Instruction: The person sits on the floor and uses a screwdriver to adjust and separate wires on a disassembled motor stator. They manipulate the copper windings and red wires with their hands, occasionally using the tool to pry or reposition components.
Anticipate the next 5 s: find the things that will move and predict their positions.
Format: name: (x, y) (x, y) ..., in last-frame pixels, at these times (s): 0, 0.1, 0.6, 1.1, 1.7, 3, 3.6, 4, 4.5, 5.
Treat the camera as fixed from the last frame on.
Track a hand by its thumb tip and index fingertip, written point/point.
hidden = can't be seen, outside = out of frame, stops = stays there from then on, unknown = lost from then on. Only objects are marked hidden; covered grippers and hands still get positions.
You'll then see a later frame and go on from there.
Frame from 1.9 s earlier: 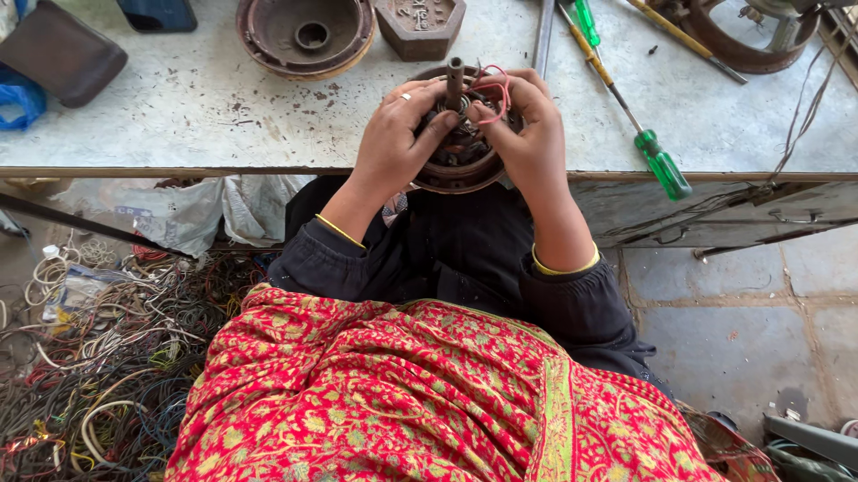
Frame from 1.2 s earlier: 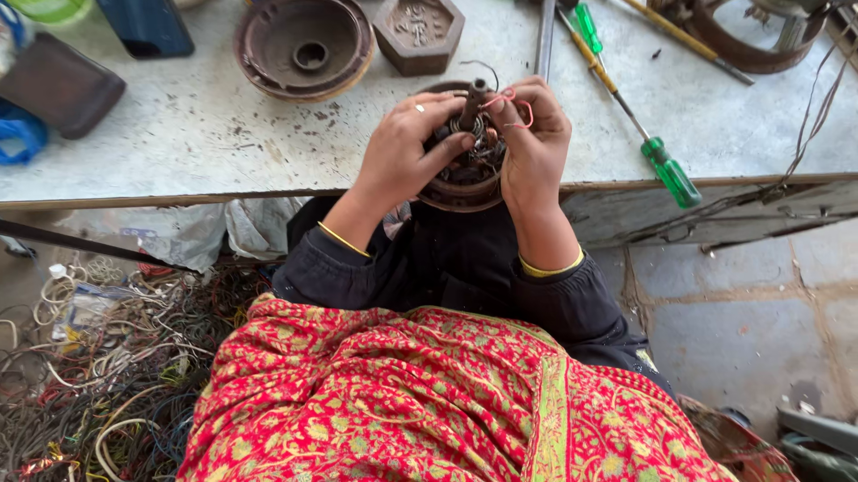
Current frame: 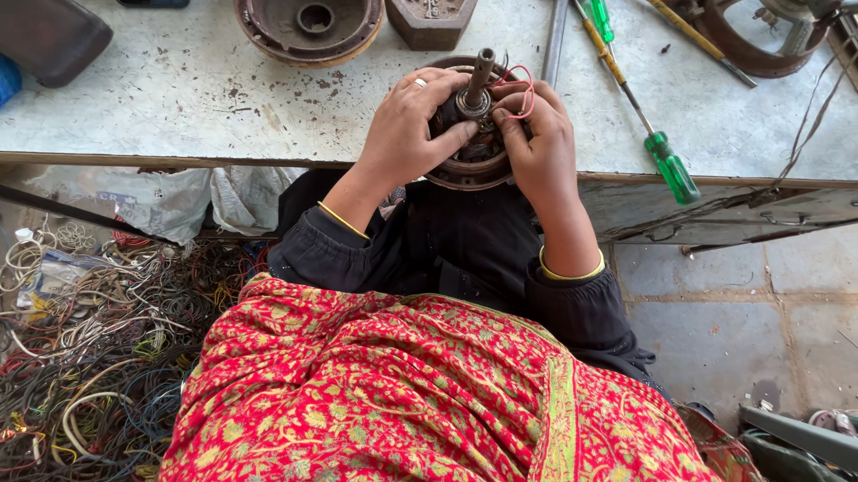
long screwdriver with green handle and yellow-sleeved shaft: (635, 107) (635, 107) (635, 107) (635, 107) (618, 89) (628, 235) (648, 229) (605, 233) (583, 203) (598, 226)
left hand: (471, 128)/(468, 81) (465, 129)/(468, 80) (460, 118)/(462, 77) (464, 121)/(461, 73) (472, 111)/(461, 71) (503, 90)/(480, 79) (506, 95)/(472, 78) (499, 81)/(464, 66) (498, 97)/(495, 82) (492, 106)/(488, 70)
right hand: (498, 111)/(501, 110) (500, 110)/(501, 110) (501, 146)/(486, 136) (493, 135)/(482, 114) (627, 137)/(644, 115) (682, 289)/(650, 244) (694, 261)/(660, 226) (653, 290)/(622, 239) (601, 265)/(598, 212) (611, 287)/(612, 235)

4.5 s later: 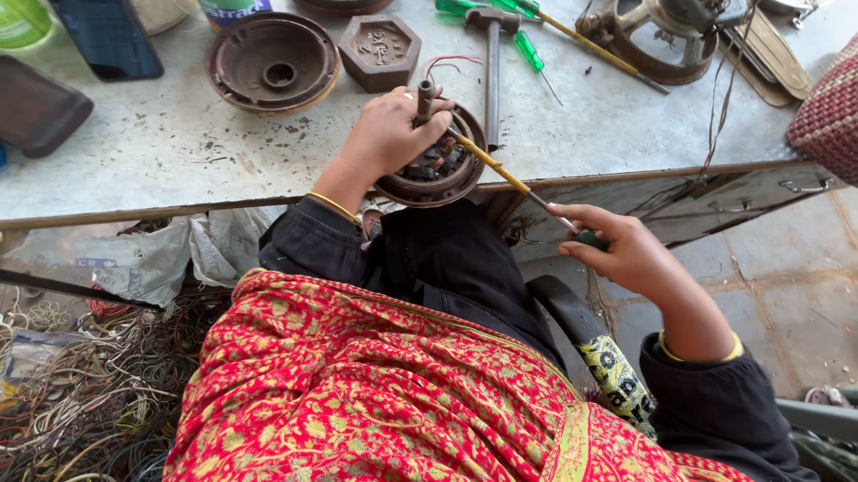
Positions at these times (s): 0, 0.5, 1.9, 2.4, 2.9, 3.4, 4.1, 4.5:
long screwdriver with green handle and yellow-sleeved shaft: (536, 199) (552, 217) (572, 184) (533, 238) (498, 256) (518, 225) (572, 114) (568, 118)
left hand: (447, 117)/(445, 105) (442, 125)/(437, 96) (445, 129)/(439, 109) (456, 129)/(426, 127) (439, 127)/(424, 109) (443, 124)/(427, 139) (440, 115)/(420, 119) (432, 118)/(409, 99)
right hand: (564, 254)/(553, 207) (576, 272)/(568, 225) (638, 234)/(594, 190) (554, 294)/(548, 243) (501, 300)/(506, 260) (506, 269)/(505, 246) (577, 137)/(581, 116) (443, 133)/(460, 127)

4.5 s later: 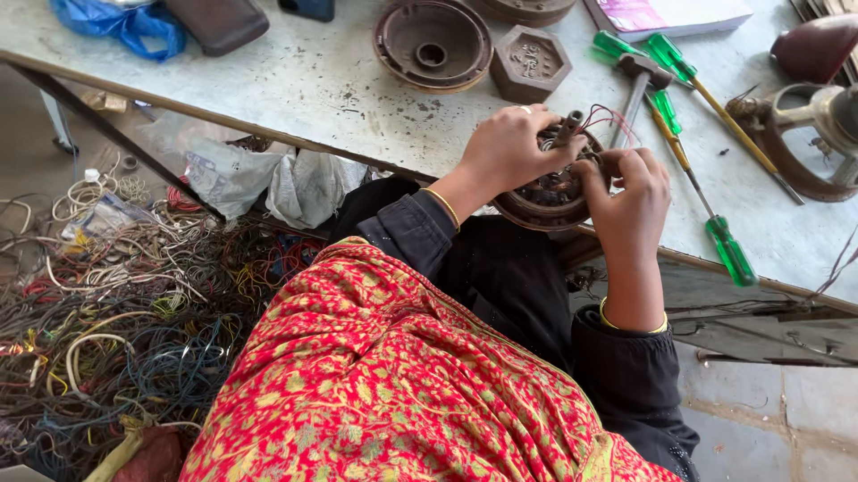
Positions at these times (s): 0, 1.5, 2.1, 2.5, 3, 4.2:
small dark wire scrap: hidden (620, 199) (642, 169) hidden hidden hidden
left hand: (583, 146)/(559, 120) (584, 150)/(562, 141) (590, 147)/(556, 141) (590, 146)/(555, 144) (583, 159)/(562, 139) (584, 166)/(570, 136)
right hand: (582, 164)/(601, 164) (622, 206)/(639, 193) (653, 173)/(658, 181) (737, 199)/(759, 177) (584, 180)/(598, 160) (635, 196)/(637, 168)

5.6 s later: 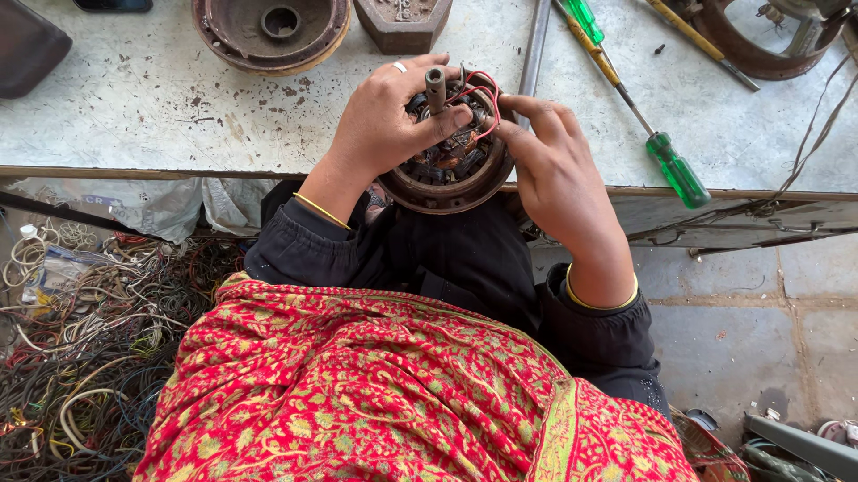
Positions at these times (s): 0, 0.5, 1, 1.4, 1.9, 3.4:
left hand: (472, 121)/(457, 75) (475, 161)/(479, 96) (475, 147)/(463, 104) (475, 131)/(472, 84) (463, 122)/(471, 96) (467, 150)/(456, 74)
right hand: (521, 156)/(491, 122) (493, 150)/(485, 124) (475, 163)/(460, 130) (490, 155)/(483, 105) (467, 169)/(467, 156) (501, 148)/(494, 105)

